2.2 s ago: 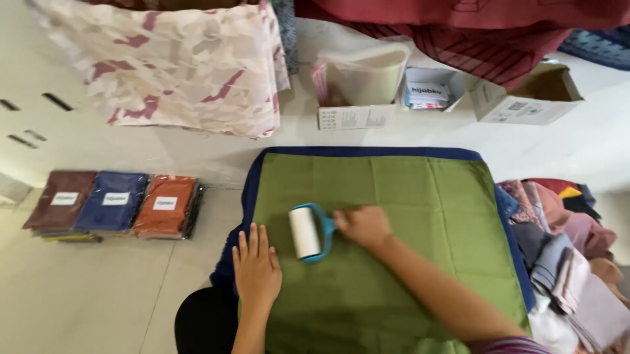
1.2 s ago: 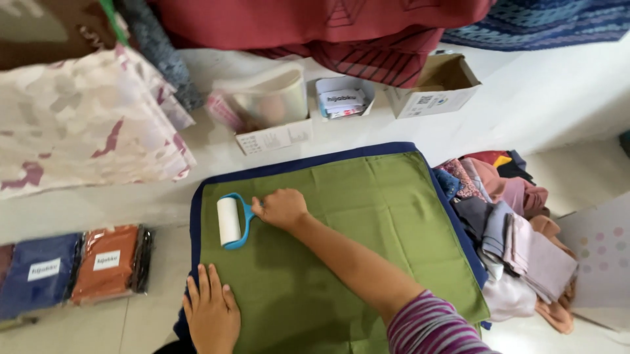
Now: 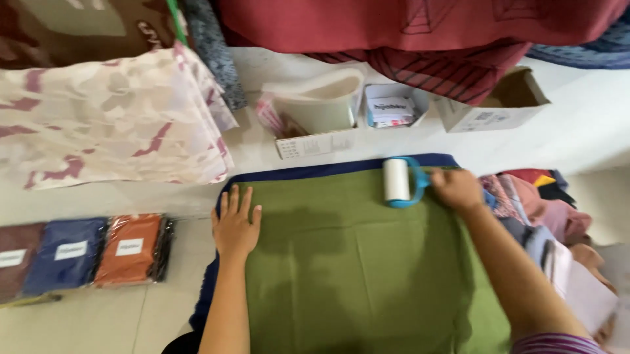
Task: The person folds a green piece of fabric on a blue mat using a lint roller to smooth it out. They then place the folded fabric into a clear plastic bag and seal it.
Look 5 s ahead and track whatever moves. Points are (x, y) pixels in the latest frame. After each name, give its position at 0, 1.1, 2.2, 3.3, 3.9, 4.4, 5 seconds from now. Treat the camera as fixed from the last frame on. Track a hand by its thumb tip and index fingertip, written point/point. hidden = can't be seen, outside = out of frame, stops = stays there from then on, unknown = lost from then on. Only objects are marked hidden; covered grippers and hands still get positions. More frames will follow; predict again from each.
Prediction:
blue-handled lint roller: (414, 181) (452, 206) (509, 250) (522, 272) (527, 101) (528, 113) (528, 113)
left hand: (258, 208)/(249, 190) (255, 228)/(244, 208) (259, 231)/(247, 213) (276, 280)/(266, 252) (272, 282)/(263, 255) (249, 300)/(249, 288) outside
right hand: (435, 175)/(445, 187) (479, 197)/(484, 183) (528, 240)/(542, 258) (548, 254)/(550, 259) (538, 99)/(529, 124) (557, 197)/(550, 190) outside

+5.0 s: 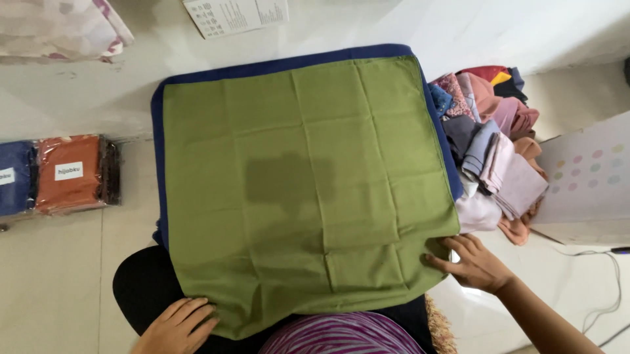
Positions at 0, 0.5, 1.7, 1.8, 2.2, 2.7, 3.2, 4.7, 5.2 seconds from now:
green fabric: (310, 197) (304, 200) (311, 193) (309, 206) (319, 234) (319, 240) (316, 243) (344, 278) (304, 162)
left hand: (211, 328)/(214, 316) (172, 230)/(170, 226) (150, 115)/(145, 100) (138, 129)/(133, 119) (157, 271)/(169, 264) (163, 282)/(172, 281) (180, 199)/(170, 180) (9, 268)/(5, 277) (104, 85)/(99, 87)
right hand: (445, 265)/(425, 256) (432, 130)/(431, 111) (427, 69)/(426, 59) (447, 77)/(446, 72) (487, 206)/(479, 196) (468, 235)/(465, 220) (433, 146)/(431, 131) outside (457, 23)/(457, 26)

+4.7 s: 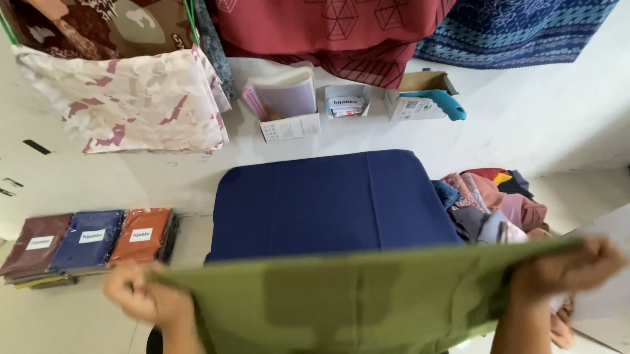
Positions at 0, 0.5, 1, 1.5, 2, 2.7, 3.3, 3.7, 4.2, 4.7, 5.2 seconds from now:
blue-handled lint roller: (436, 99) (436, 99) (436, 99) (436, 99) (436, 99) (436, 99) (429, 64) (296, 208) (336, 198) (365, 195) (283, 200)
green fabric: (354, 305) (330, 231) (328, 243) (328, 238) (327, 242) (331, 239) (331, 239) (334, 239) (333, 238) (337, 245) (338, 240)
left hand: (140, 272)/(138, 277) (209, 171)/(204, 173) (237, 189)/(220, 183) (262, 198)/(253, 185) (306, 229)/(298, 210) (251, 233)/(238, 215) (249, 235)/(235, 217) (242, 230)/(234, 215) (242, 232)/(233, 215) (248, 236)/(234, 220) (242, 235)/(226, 219)
right hand: (598, 249)/(580, 246) (440, 144)/(441, 146) (385, 166)/(395, 159) (382, 183)/(388, 164) (319, 228)/(316, 206) (501, 94)/(504, 86) (477, 96)/(479, 68) (311, 204)/(325, 215) (355, 194)/(373, 204) (380, 190)/(399, 207) (292, 192)/(307, 203)

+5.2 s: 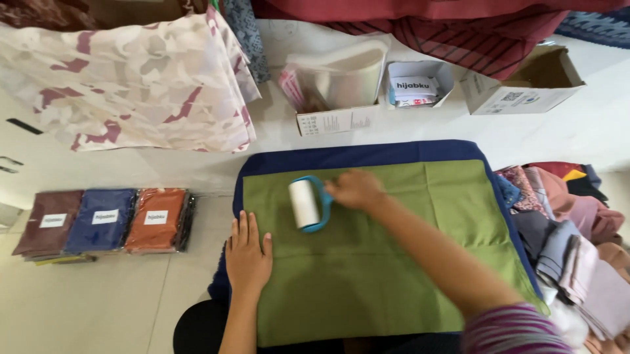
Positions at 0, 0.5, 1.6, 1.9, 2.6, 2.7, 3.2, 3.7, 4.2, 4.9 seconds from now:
blue-handled lint roller: (319, 200) (439, 192) (507, 184) (431, 194) (511, 212) (483, 205) (445, 226) (498, 205) (449, 172) (454, 176)
left hand: (268, 236)/(249, 215) (280, 213)/(270, 192) (280, 200)/(268, 179) stops
right hand: (328, 186)/(344, 196) (451, 179)/(470, 197) (523, 167)/(541, 200) (452, 184)/(449, 189) (548, 200)/(542, 197) (505, 194)/(517, 209) (458, 215)/(473, 227) (513, 211)/(512, 226) (448, 186)/(451, 170) (456, 192)/(458, 175)

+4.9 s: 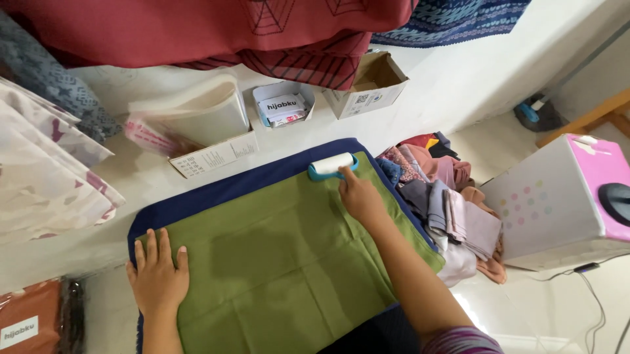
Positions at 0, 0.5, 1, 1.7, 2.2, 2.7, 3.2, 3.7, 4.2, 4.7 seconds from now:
blue-handled lint roller: (337, 172) (383, 228) (359, 174) (366, 162) (424, 103) (387, 81) (385, 88) stops
green fabric: (295, 265) (293, 260) (292, 263) (301, 266) (306, 259) (306, 259) (294, 264) (289, 261) (282, 258) (287, 268)
left hand: (183, 252)/(160, 233) (182, 252)/(161, 233) (182, 253)/(159, 233) (188, 251)/(165, 232) (183, 247)/(159, 226) (182, 247)/(159, 227) outside outside outside outside
right hand: (344, 184)/(341, 169) (396, 248)/(390, 229) (369, 187)/(368, 172) (374, 171)/(373, 159) (446, 118)/(436, 110) (397, 76)/(409, 72) (424, 275)/(417, 264) (427, 278)/(415, 269) (427, 275)/(418, 267) (430, 103)/(427, 99)

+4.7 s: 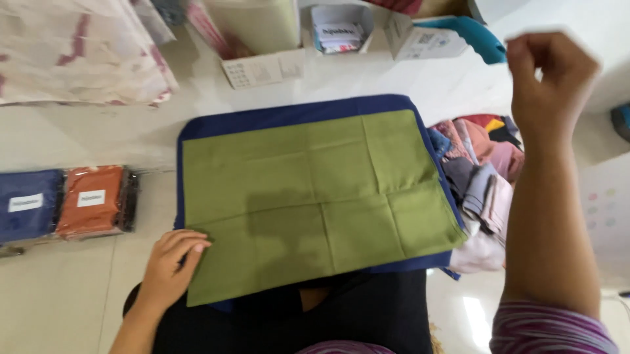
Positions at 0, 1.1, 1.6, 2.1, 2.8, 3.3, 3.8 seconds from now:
green fabric: (317, 202) (315, 180) (313, 168) (309, 170) (309, 163) (312, 156) (307, 160)
left hand: (203, 248)/(205, 246) (181, 232)/(183, 227) (181, 148)/(183, 154) (194, 152)/(186, 166) (191, 191)/(175, 184) (234, 170)/(221, 151) (243, 176)/(231, 151)
right hand: (513, 48)/(511, 44) (459, 227)/(452, 209) (429, 120)/(431, 127) (418, 132)/(423, 137) (431, 148)/(440, 148) (372, 144)/(374, 140) (377, 148)/(376, 125)

